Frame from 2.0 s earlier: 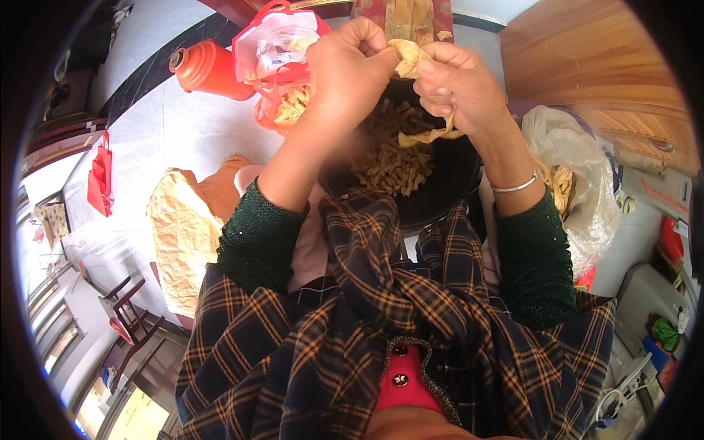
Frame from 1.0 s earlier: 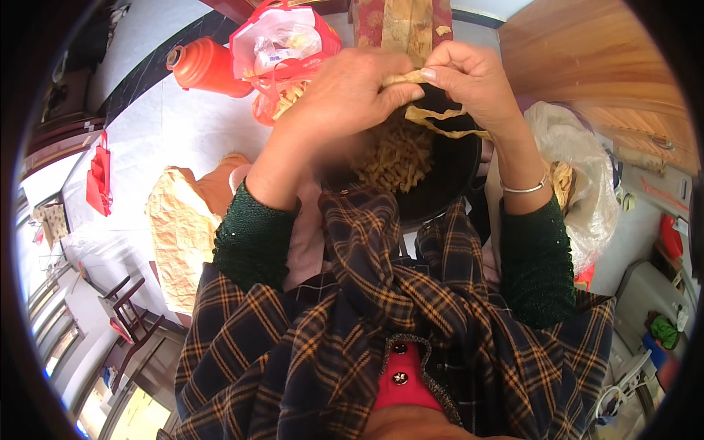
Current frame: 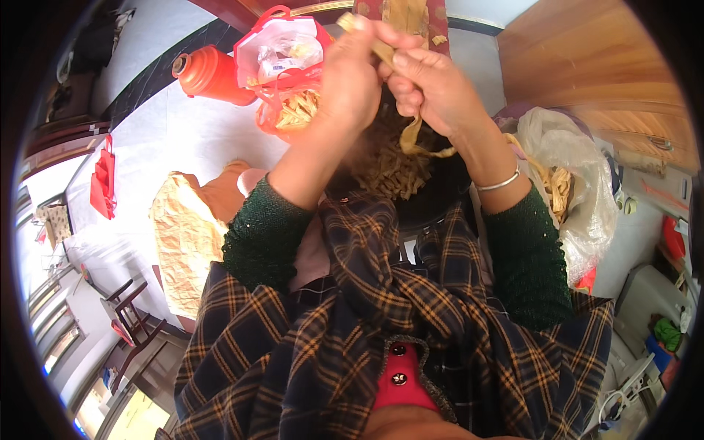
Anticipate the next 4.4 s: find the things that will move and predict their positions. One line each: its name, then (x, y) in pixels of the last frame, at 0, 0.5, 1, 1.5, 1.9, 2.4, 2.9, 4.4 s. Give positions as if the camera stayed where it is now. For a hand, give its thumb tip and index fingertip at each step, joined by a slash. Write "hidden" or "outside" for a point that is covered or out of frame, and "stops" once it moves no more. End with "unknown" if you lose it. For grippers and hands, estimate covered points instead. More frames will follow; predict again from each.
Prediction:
long yellow tofu skin strip: (387, 54) (408, 69) (418, 87) (405, 68) (417, 70) (414, 74) (413, 42) (441, 92)
left hand: (356, 22)/(397, 38) (401, 54)/(412, 31) (384, 62)/(396, 57) (370, 55)/(374, 52) (398, 64)/(388, 77) (390, 63)/(381, 67) (389, 47)/(385, 39) (405, 108)/(369, 138)
right hand: (395, 56)/(381, 71) (396, 61)/(386, 63) (409, 60)/(413, 83) (414, 60)/(404, 67) (418, 53)/(406, 61) (424, 70)/(426, 79) (424, 42)/(428, 51) (459, 73)/(451, 100)

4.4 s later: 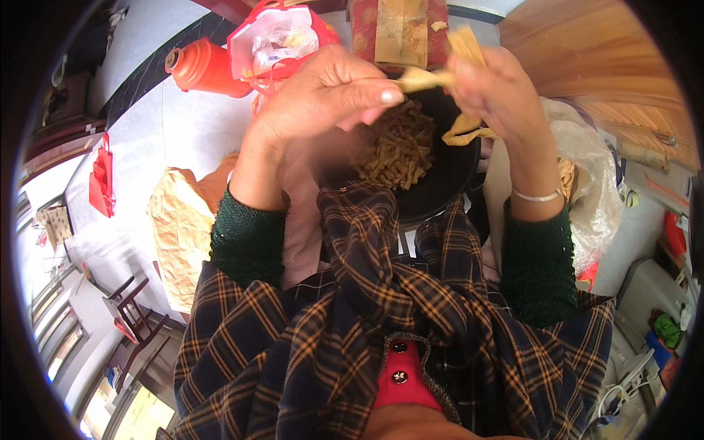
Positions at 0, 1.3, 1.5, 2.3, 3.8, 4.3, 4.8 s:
long yellow tofu skin strip: (442, 79) (405, 66) (405, 56) (406, 55) (405, 33) (379, 50) (416, 121)
left hand: (404, 96)/(366, 128) (390, 39)/(413, 15) (382, 54)/(400, 35) (386, 46)/(376, 45) (383, 37)/(377, 31) (335, 6)/(369, 12) (411, 41)/(420, 22)
right hand: (460, 60)/(453, 88) (384, 57)/(382, 51) (401, 45)/(399, 61) (422, 50)/(407, 52) (418, 27)/(424, 37) (388, 46)/(379, 68) (394, 48)/(380, 48)

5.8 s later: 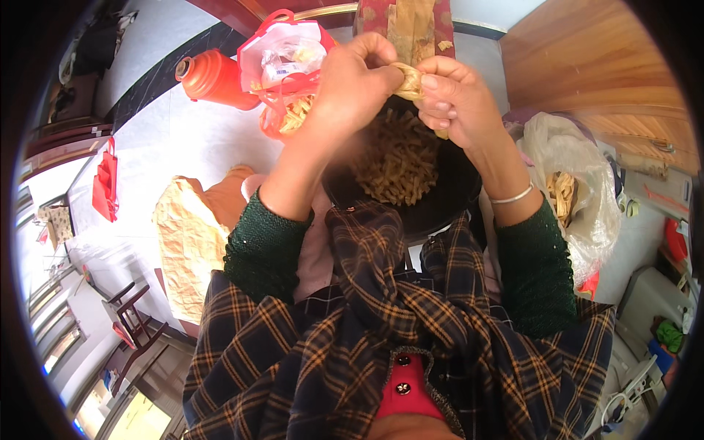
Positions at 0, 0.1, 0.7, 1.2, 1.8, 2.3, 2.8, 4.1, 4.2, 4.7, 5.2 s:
long yellow tofu skin strip: (411, 84) (421, 79) (423, 67) (418, 91) (413, 48) (417, 80) (424, 135) (410, 71) (409, 68) (420, 70) (430, 78)
left hand: (389, 68)/(389, 71) (392, 68)/(388, 70) (369, 51)/(349, 84) (413, 100)/(400, 91) (393, 50)/(387, 48) (406, 46)/(413, 66) (355, 16)/(379, 7) (398, 73)/(393, 70) (407, 78)/(400, 74) (377, 54)/(360, 91) (389, 76)/(380, 102)
right hand: (424, 78)/(417, 79) (438, 74)/(428, 77) (449, 65)/(438, 72) (421, 90)/(427, 98) (427, 50)/(429, 55) (409, 57)/(398, 74) (417, 47)/(400, 58) (428, 70)/(408, 61) (424, 68)/(406, 61) (445, 71)/(438, 80) (463, 76)/(448, 83)

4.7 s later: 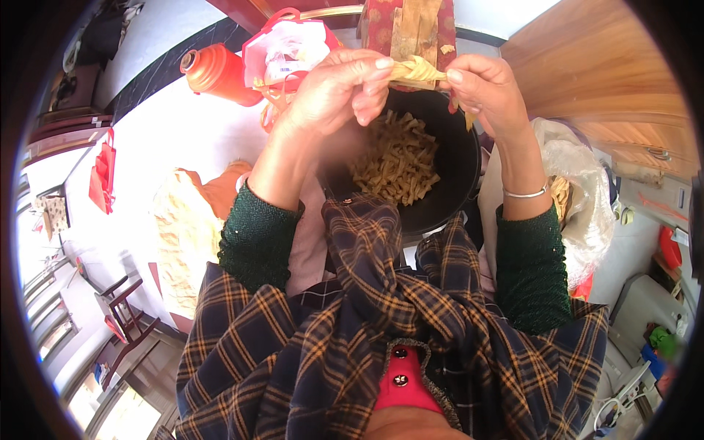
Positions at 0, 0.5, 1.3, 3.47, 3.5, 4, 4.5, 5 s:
long yellow tofu skin strip: (422, 71) (432, 80) (447, 85) (414, 85) (416, 85) (420, 76) (418, 76) (424, 87)
left hand: (382, 54)/(365, 89) (393, 76)/(383, 101) (426, 98)/(429, 97) (397, 78)/(408, 78) (396, 76)/(406, 76) (397, 74)/(393, 72) (398, 70)/(390, 95) (404, 78)/(397, 62)
right hand: (447, 74)/(439, 82) (463, 79)/(449, 86) (477, 73)/(457, 71) (412, 90)/(414, 102) (410, 91)/(412, 99) (434, 75)/(418, 80) (449, 62)/(431, 77) (436, 82)/(440, 94)

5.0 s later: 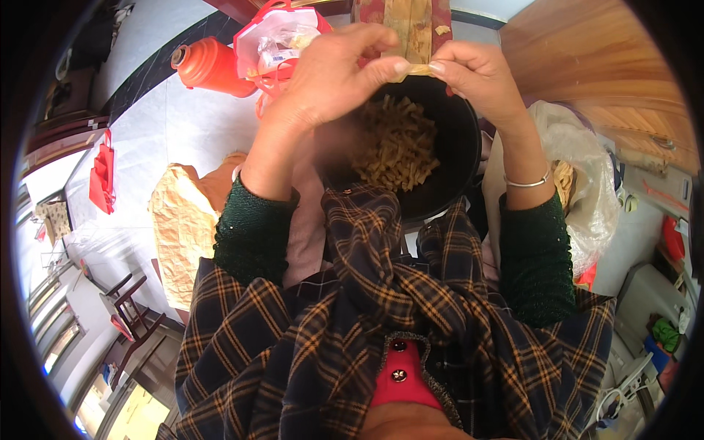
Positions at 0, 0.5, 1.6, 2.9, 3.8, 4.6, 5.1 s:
long yellow tofu skin strip: (420, 69) (417, 43) (410, 27) hidden hidden hidden hidden
long yellow tofu skin strip: hidden hidden hidden hidden (527, 110) (577, 111) (481, 58)
left hand: (398, 60)/(391, 44) (397, 51)/(392, 46) (395, 33)/(388, 18) (274, 95)/(261, 81) (308, 88)/(302, 85) (316, 81)/(309, 79) (333, 66)/(342, 73)
right hand: (432, 63)/(437, 76) (437, 44)/(438, 54) (435, 24)/(432, 26) (421, 36)/(413, 44) (510, 113)/(524, 105) (603, 87)/(597, 91) (474, 125)/(479, 132)

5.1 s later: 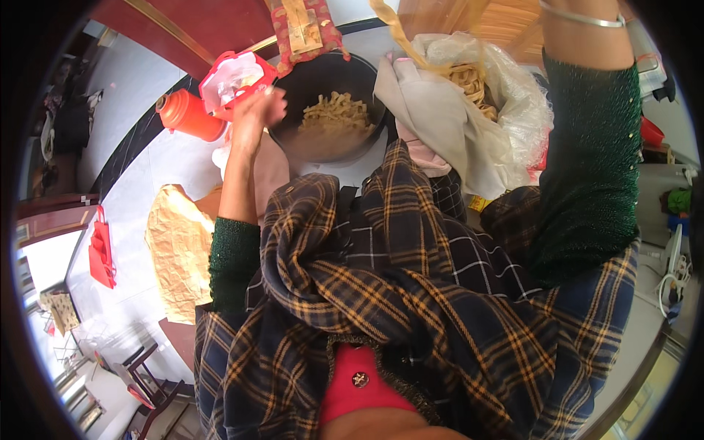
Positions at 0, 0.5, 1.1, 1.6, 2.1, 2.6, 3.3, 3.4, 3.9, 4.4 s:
long yellow tofu skin strip: (409, 46) (483, 27) (317, 48) (323, 70) (314, 40) (292, 57) (322, 49) (324, 49) (330, 57) (335, 49)
left hand: (269, 92)/(281, 97) (174, 16)/outside (343, 54)/(354, 73) (356, 84)/(358, 91) (293, 42)/(285, 15) (206, 12)/(227, 14) (317, 53)/(326, 43) (319, 61)/(322, 55) (304, 57)/(307, 59) (308, 56)/(305, 51)
right hand: (425, 111)/(433, 118) (427, 101)/(435, 111) (348, 33)/(350, 48) (275, 35)/(268, 46) (302, 22)/(291, 37) (298, 60)/(298, 81) (314, 50)/(330, 55) (316, 49)/(331, 59) (321, 60)/(330, 64) (336, 37)/(326, 46)

